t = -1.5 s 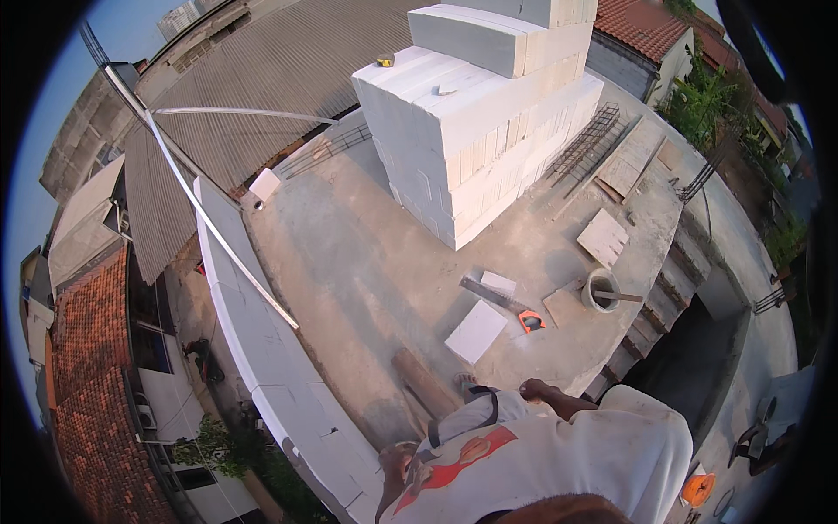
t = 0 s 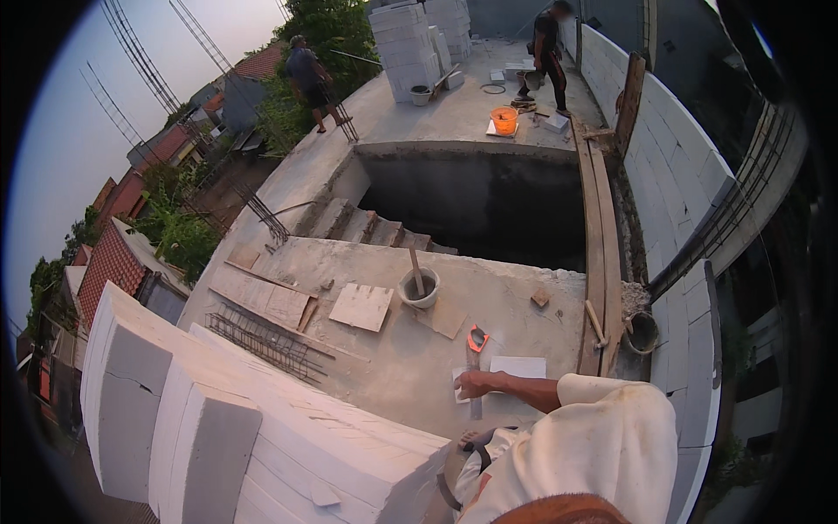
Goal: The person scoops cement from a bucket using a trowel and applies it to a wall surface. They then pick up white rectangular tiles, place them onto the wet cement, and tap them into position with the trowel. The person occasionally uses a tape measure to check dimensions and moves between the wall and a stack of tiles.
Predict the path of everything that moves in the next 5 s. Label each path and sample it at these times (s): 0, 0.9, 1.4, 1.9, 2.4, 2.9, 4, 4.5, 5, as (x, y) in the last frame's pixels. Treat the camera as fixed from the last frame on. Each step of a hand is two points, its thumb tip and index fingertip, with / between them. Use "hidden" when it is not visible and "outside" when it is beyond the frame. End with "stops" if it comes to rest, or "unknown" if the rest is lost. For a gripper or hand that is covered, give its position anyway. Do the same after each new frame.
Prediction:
white rectangular concrete block: (212, 458) (185, 511) (196, 509) outside (601, 458) (659, 392) (720, 421) (735, 304) (725, 264)
right hand: (457, 401)/(453, 391) (185, 441)/(160, 405) (235, 480)/(195, 473) (316, 507)/(265, 477) (591, 500)/(636, 445) (626, 468)/(657, 433) (671, 496)/(691, 481) (729, 367)/(741, 353) (724, 316)/(735, 304)

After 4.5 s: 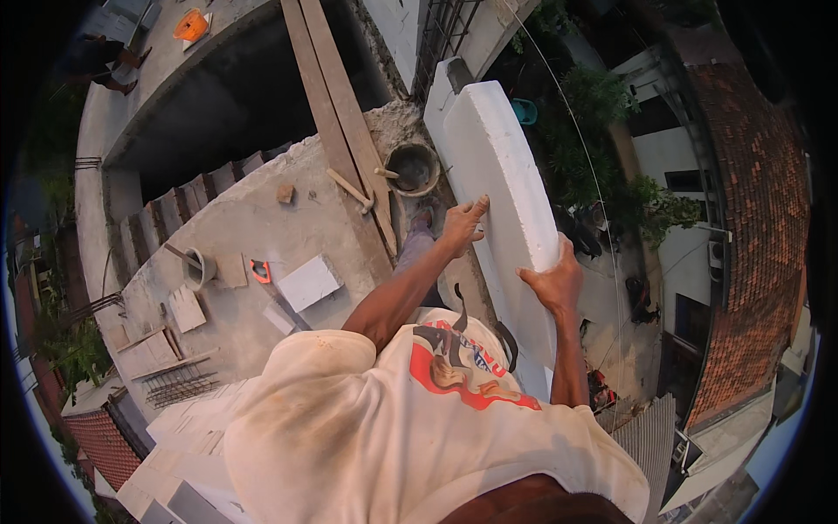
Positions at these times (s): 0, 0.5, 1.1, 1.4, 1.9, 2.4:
white rectangular concrete block: (501, 177) (490, 97) (491, 103) (492, 112) (486, 103) (495, 119)
left hand: (485, 198)/(481, 206) (477, 114)/(481, 124) (474, 114)/(476, 126) (473, 119)/(474, 132) stops
right hand: (524, 270)/(555, 236) (512, 163)/(539, 133) (509, 163)/(535, 134) (509, 164)/(533, 136) (507, 167)/(534, 137) (502, 165)/(535, 134)

